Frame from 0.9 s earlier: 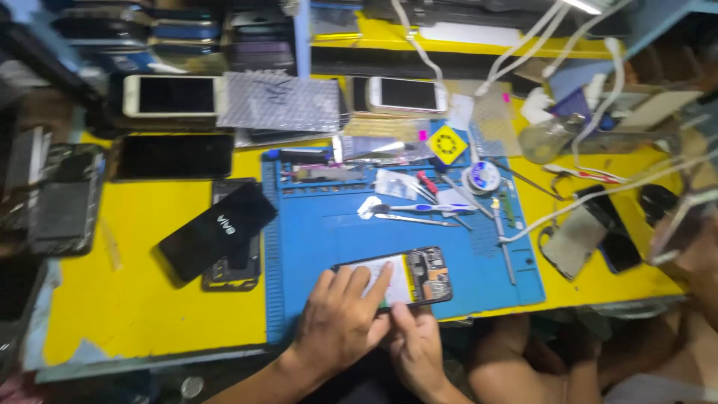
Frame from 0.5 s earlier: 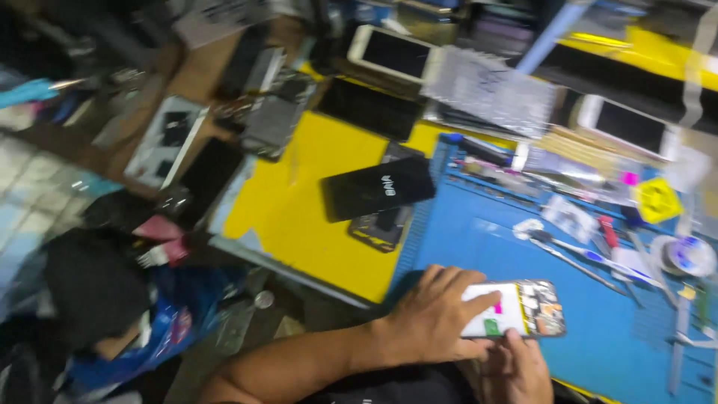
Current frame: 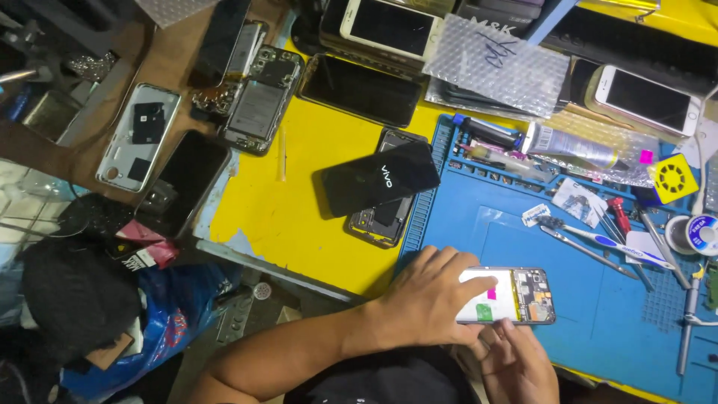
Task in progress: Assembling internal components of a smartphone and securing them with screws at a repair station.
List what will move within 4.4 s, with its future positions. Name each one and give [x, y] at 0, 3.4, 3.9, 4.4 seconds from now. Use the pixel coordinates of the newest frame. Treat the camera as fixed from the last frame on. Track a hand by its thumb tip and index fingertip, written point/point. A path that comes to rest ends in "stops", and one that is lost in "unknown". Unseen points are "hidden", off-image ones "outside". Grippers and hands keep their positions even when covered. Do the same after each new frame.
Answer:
lavender-grey phone back cover: [138, 137] [133, 133] [137, 130] [185, 157]
black motherboard cover plate with camera lens: [148, 122] [136, 113] [143, 118] [193, 139]
left hand: [482, 336]/[492, 281] [160, 124]/[136, 103] [157, 143]/[111, 106] [207, 177]/[164, 121]

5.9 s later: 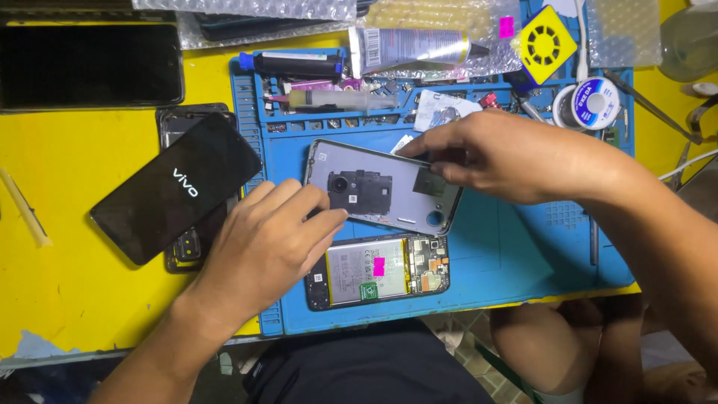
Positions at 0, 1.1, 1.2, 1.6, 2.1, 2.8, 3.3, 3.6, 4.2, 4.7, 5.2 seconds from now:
lavender-grey phone back cover: [384, 187] [361, 188] stops
black motherboard cover plate with camera lens: [360, 192] [349, 200] [349, 201] [374, 195] [424, 218] [443, 266] [432, 257] stops
left hand: [335, 219]/[335, 220] [335, 217]/[342, 178] [335, 212]/[344, 179] [359, 205]/[366, 181] [418, 212]/[419, 189] [439, 269]/[431, 240] [430, 288]/[413, 242] [432, 280]/[416, 242] [430, 286]/[416, 245] [432, 285]/[417, 243] [426, 282]/[418, 236]
right hand: [440, 172]/[401, 158] [414, 162]/[405, 155] [411, 189]/[403, 169] [391, 210]/[392, 171] [442, 240]/[449, 219] [444, 303]/[454, 260] [435, 296]/[440, 254] [436, 295]/[441, 253] [438, 296]/[448, 250] stops

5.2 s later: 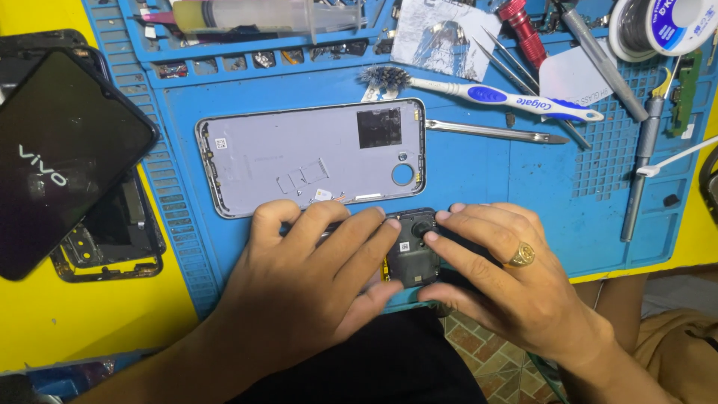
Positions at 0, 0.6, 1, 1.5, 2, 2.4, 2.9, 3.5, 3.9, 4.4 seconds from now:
opened smartphone with exposed battery: [346, 259] [336, 263] [333, 265] [331, 266] [331, 265] [334, 263] [336, 265] [339, 266] [340, 262] [348, 260]
left hand: [401, 283]/[391, 226] [397, 286]/[400, 223] [394, 276]/[387, 242] [393, 276]/[396, 234] [392, 272]/[396, 231] [393, 265]/[400, 227] [409, 267]/[391, 240] [403, 263]/[391, 245] [411, 272]/[404, 229] [419, 271]/[414, 230]
right hand: [421, 295]/[431, 238] [422, 283]/[432, 242] [410, 285]/[435, 247] [409, 289]/[437, 245] [418, 285]/[442, 248] [430, 281]/[448, 259] [429, 292]/[447, 267] [430, 286]/[447, 267] [456, 272]/[458, 259] [453, 282]/[442, 266]

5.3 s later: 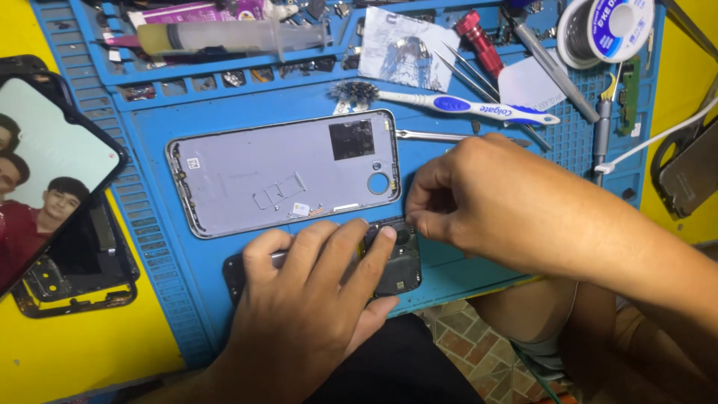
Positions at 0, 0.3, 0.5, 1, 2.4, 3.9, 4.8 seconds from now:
left hand: [391, 294]/[386, 236] [385, 308]/[382, 235] [387, 298]/[375, 237] [380, 304]/[364, 241] [383, 293]/[361, 255] [394, 279]/[389, 257] [391, 285]/[399, 256]
right hand: [419, 224]/[426, 237] [417, 224]/[418, 240] [417, 217]/[420, 237] [415, 222]/[420, 240] [391, 225]/[394, 245] [424, 260]/[430, 260] [427, 244]/[428, 251]

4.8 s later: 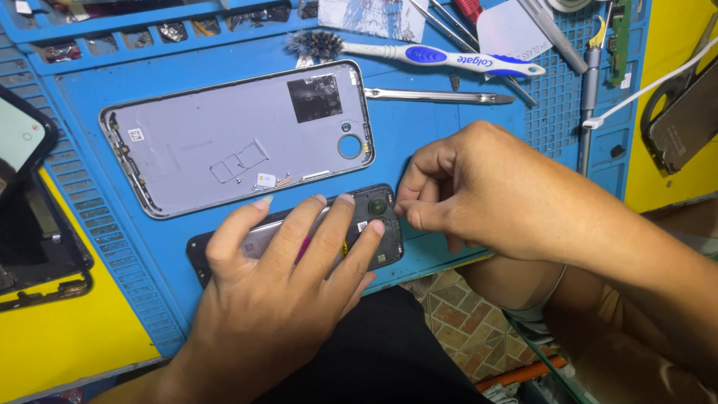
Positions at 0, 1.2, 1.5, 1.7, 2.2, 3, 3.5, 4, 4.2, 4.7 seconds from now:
red precision screwdriver: [469, 9] [469, 9] [469, 9] [469, 9] outside [492, 245] [475, 238] [424, 232] [415, 227] [407, 220]
left hand: [369, 261]/[375, 229] [248, 216]/[254, 214] [185, 156]/[198, 205] [188, 152]/[201, 198] [200, 143]/[196, 192] [381, 205]/[380, 201] [388, 199]/[395, 190] [367, 200]/[382, 196] [369, 200]/[379, 197] [366, 193]/[383, 191]
right hand: [407, 216]/[408, 223] [409, 269]/[380, 240] [418, 240]/[402, 214] [485, 134]/[483, 110] outside [473, 238]/[576, 249] [476, 240]/[563, 245] [440, 235]/[460, 241] [437, 252]/[443, 244] [430, 237]/[426, 221]

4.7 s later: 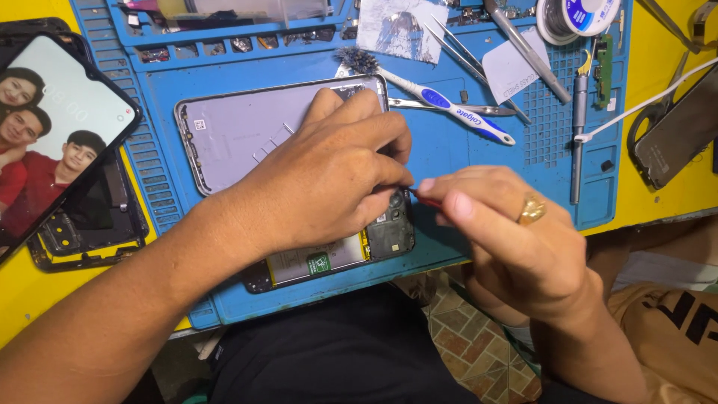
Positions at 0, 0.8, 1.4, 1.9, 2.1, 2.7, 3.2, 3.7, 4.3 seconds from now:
red precision screwdriver: [435, 201] [438, 196] [435, 193] [429, 193] [433, 192] [429, 191] [451, 194] [462, 196] [487, 161]
left hand: [395, 189]/[408, 188] [395, 192]/[398, 187] [397, 191]/[400, 185] [397, 191]/[398, 188] [398, 190]/[396, 188] [396, 186]/[398, 178] [273, 140]/[264, 159] [274, 164]/[276, 179] [355, 182]/[356, 162]
right hand: [453, 218]/[454, 196] [444, 198]/[458, 178] [432, 202]/[455, 171] [425, 198]/[439, 175] [422, 198]/[442, 178] [437, 197]/[429, 177] [438, 200]/[467, 172] [442, 203]/[473, 162] [458, 184]/[507, 98]

